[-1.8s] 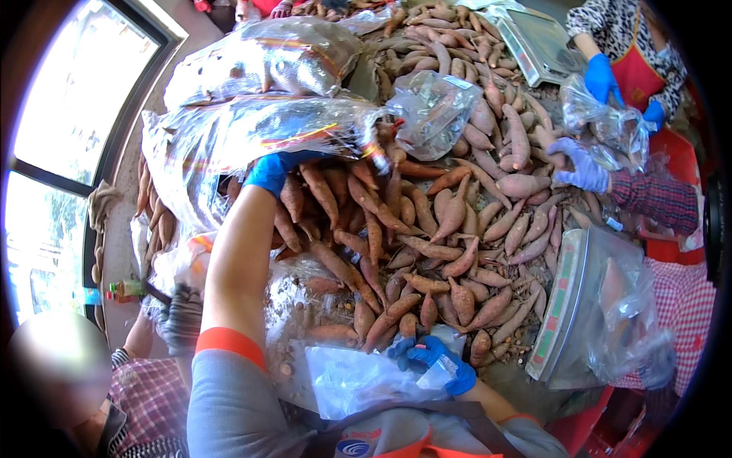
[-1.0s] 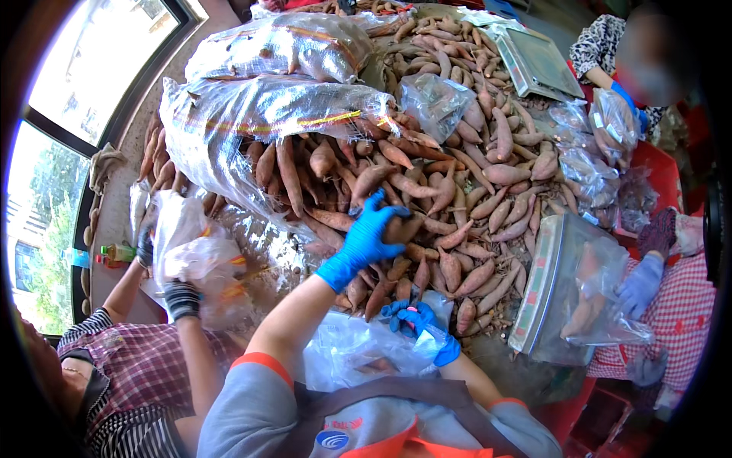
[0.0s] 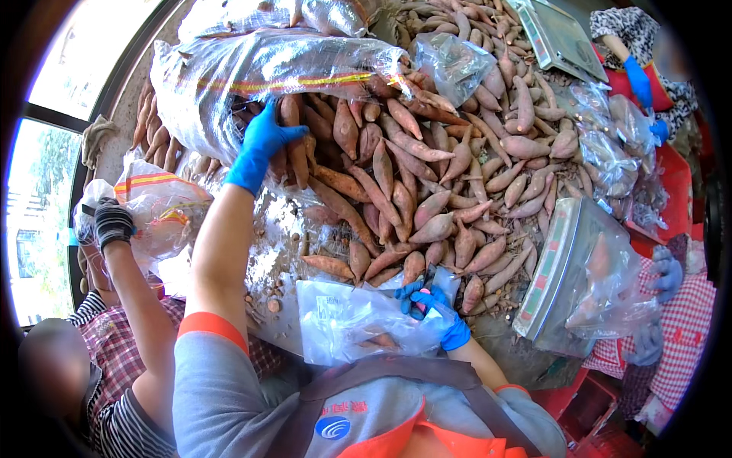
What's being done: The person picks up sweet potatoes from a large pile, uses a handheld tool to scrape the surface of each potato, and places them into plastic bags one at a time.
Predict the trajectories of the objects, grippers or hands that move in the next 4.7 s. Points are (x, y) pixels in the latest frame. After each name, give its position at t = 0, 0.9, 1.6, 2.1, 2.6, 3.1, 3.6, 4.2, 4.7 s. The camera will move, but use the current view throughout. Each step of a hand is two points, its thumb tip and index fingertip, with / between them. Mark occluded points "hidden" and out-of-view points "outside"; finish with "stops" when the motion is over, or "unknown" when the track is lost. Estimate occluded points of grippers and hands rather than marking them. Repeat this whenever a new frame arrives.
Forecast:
small knife with pink handle: (427, 287) (425, 285) (424, 298) (423, 294) (428, 299) (453, 300) (441, 305) (461, 296) (458, 312)
tapered reddish sweet potato: hidden hidden hidden (365, 220) (387, 219) (351, 270) (401, 335) (431, 364) (420, 321)
long slender sweet potato: (294, 140) (352, 199) (346, 196) stops
left hand: (301, 131)/(275, 96) (338, 166)/(321, 143) (435, 233)/(447, 210) (376, 278)/(388, 262) (370, 224)/(381, 200) (339, 255)/(388, 255) (403, 343)/(411, 338) (429, 361)/(454, 355) (412, 343)/(417, 302)
right hand: (414, 294)/(399, 293) (419, 293)/(408, 292) (422, 294)/(413, 290) (418, 291)/(407, 289) (421, 296)/(412, 290) (449, 294)/(438, 279) (433, 306)/(432, 292) (461, 308)/(434, 294) (444, 313)/(448, 299)

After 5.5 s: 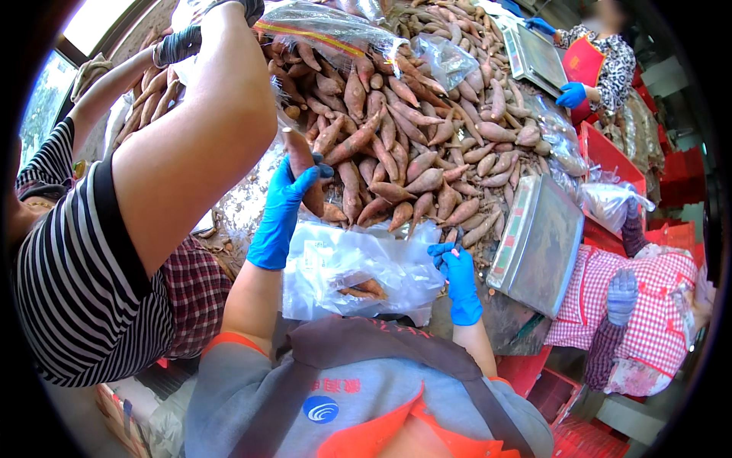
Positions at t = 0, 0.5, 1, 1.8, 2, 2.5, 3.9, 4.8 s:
small knife with pink handle: (454, 246) (446, 230) (438, 208) (449, 227) (446, 236) (450, 224) (455, 235) hidden
tapered reddish sweet potato: (304, 172) (345, 189) (381, 253) (400, 288) (395, 294) (392, 303) (354, 252) (339, 295)
long slender sweet potato: (355, 141) (364, 148) (408, 207) (418, 236) (416, 247) (438, 266) (384, 233) (379, 270)
left hand: (323, 173)/(321, 159) (364, 175)/(367, 164) (382, 271)/(389, 249) (386, 293)/(393, 273) (389, 305)/(396, 281) (394, 315)/(399, 290) (373, 256)/(383, 235) (324, 288)/(363, 230)
right hand: (443, 254)/(433, 250) (431, 242)/(423, 237) (416, 217)/(410, 200) (421, 246)/(407, 233) (433, 240)/(424, 226) (424, 244)/(412, 222) (438, 243)/(432, 239) (417, 284)/(393, 284)

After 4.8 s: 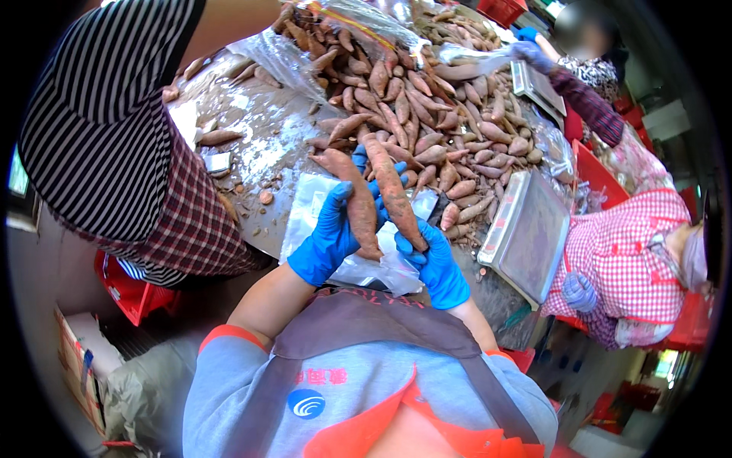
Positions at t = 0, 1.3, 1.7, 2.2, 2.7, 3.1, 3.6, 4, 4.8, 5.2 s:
small knife with pink handle: hidden hidden (405, 232) (422, 259) (423, 247) (427, 242) (424, 242) (420, 236) stops
left hand: (347, 184)/(383, 156) (169, 299)/(169, 299) (258, 242)/(265, 241) (315, 101)/(301, 86) (319, 86)/(315, 70) (291, 40)/(261, 24) (279, 47)/(253, 39) (302, 67)/(288, 45) (373, 140)/(381, 125) (331, 90)/(329, 71)
right hand: (423, 220)/(399, 222) (390, 232)/(377, 234) (393, 241)/(381, 243) (417, 246)/(403, 246) (415, 242)/(402, 242) (421, 238)/(408, 239) (415, 238)/(403, 240) (413, 233)/(399, 238) stops

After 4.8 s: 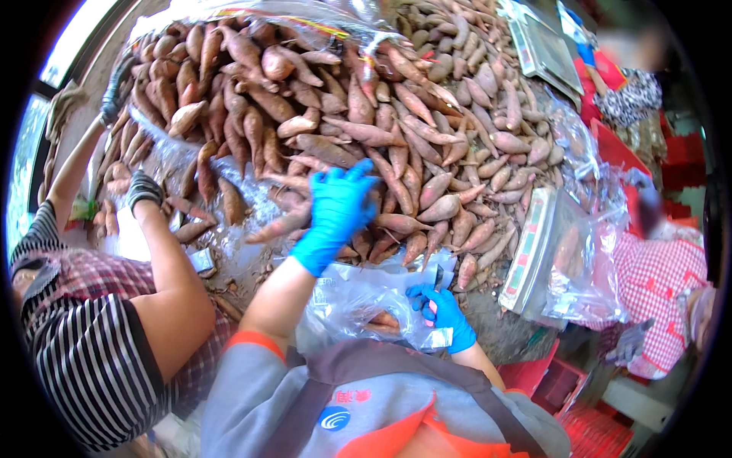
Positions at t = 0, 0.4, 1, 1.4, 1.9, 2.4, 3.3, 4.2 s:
small knife with pink handle: (436, 292) (436, 296) (436, 293) (438, 293) (434, 293) (475, 296) (476, 304) (463, 300)
pointed brown sweet potato: hidden hidden hidden hidden hidden (431, 295) (436, 303) (427, 314)
short pale sweet potato: (299, 125) (299, 125) (334, 149) hidden hidden hidden hidden hidden
left hand: (367, 204)/(374, 179) (299, 149)/(288, 124) (334, 157)/(330, 140) (387, 208)/(387, 183) (367, 192)/(370, 173) (425, 319)/(425, 297) (430, 329)/(425, 296) (419, 309)/(438, 314)
right hand: (429, 289)/(414, 294) (429, 288)/(415, 293) (430, 287)/(416, 291) (431, 285)/(415, 289) (430, 283)/(415, 285) (453, 302)/(445, 287) (446, 317)/(443, 307) (444, 301)/(443, 295)

